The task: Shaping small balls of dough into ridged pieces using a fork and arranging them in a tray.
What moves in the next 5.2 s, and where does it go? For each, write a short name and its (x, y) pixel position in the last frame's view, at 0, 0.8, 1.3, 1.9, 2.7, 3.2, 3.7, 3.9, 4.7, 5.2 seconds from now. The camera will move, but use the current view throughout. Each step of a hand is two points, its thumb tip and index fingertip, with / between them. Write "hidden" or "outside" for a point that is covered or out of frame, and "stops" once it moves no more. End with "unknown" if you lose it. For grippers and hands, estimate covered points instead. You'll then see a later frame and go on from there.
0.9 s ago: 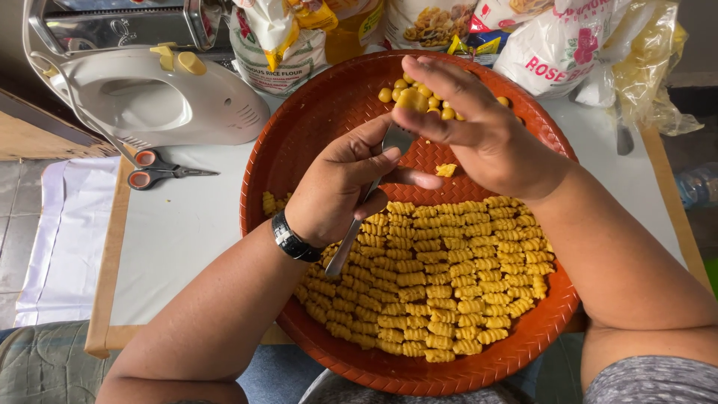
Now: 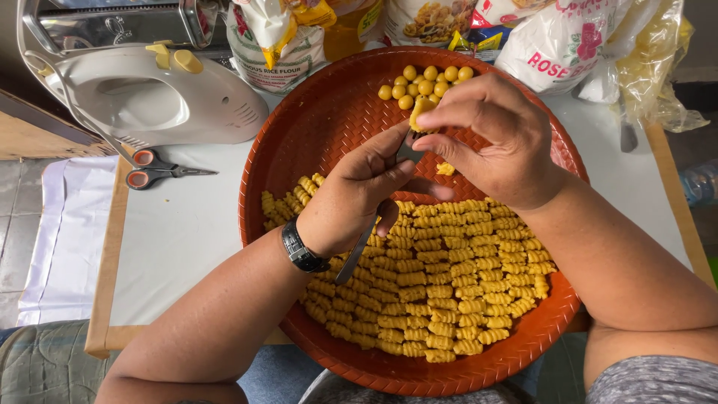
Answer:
metal fork: (379, 200) (380, 200) (380, 200) (381, 200) (382, 198) (344, 155) (288, 132) (278, 130) (274, 133) (288, 134)
small yellow dough piece: (422, 112) (421, 114) (422, 112) (426, 109) (436, 102) (421, 85) hidden hidden hidden hidden
left hand: (414, 163)/(433, 120) (414, 164)/(433, 115) (414, 165)/(434, 117) (414, 169)/(424, 110) (415, 176)/(428, 112) (354, 119)/(350, 52) (260, 74)/(266, 22) (244, 69)/(249, 17) (237, 66)/(241, 16) (258, 68)/(265, 20)
right hand: (414, 140)/(422, 116) (434, 121)/(425, 102) (425, 134)/(429, 105) (431, 115)/(433, 96) (440, 112)/(435, 83) (429, 84)/(418, 81) (311, 143)/(312, 145) (303, 147)/(307, 151) (300, 149)/(300, 152) (313, 126)/(319, 140)

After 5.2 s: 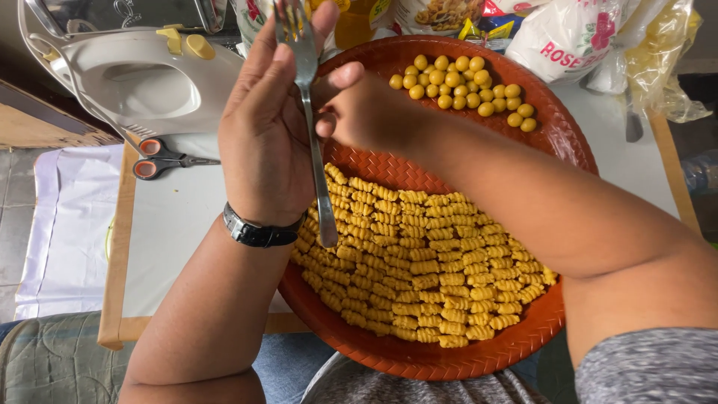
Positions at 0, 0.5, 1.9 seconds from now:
metal fork: (311, 121) (401, 140) (439, 129)
left hand: (286, 53)/(290, 4) (406, 107)/(412, 69) (403, 140)/(447, 126)
right hand: (327, 114)/(334, 129) (417, 176)/(387, 141) (454, 132)/(451, 132)

